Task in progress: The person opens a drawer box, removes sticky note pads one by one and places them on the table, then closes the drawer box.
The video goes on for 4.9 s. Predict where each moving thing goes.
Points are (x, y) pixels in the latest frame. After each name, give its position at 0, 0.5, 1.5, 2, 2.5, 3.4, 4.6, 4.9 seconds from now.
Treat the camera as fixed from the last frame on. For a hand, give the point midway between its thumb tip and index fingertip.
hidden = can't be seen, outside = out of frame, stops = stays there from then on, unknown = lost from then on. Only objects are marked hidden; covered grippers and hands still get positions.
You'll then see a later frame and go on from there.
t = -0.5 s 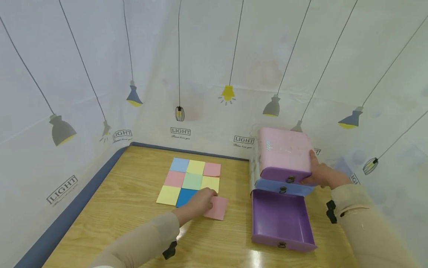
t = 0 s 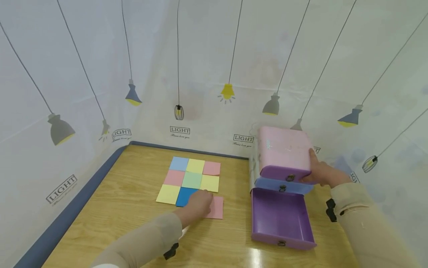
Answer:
pink sticky note pad: (213, 207) (212, 206) (207, 199) stops
left hand: (209, 202) (222, 211) (214, 204) (215, 203) (220, 201) (240, 204) (257, 229) (255, 230)

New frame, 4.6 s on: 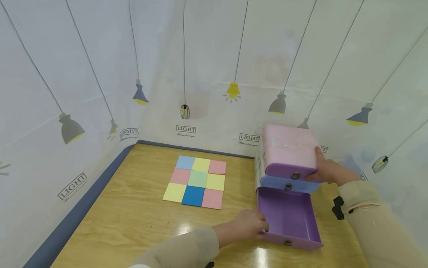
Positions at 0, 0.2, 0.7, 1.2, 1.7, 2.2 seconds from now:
purple plastic drawer: (288, 219) (288, 219) (288, 218) (287, 214) (285, 210) hidden
left hand: (263, 229) (261, 229) (260, 226) (258, 220) (255, 214) unknown

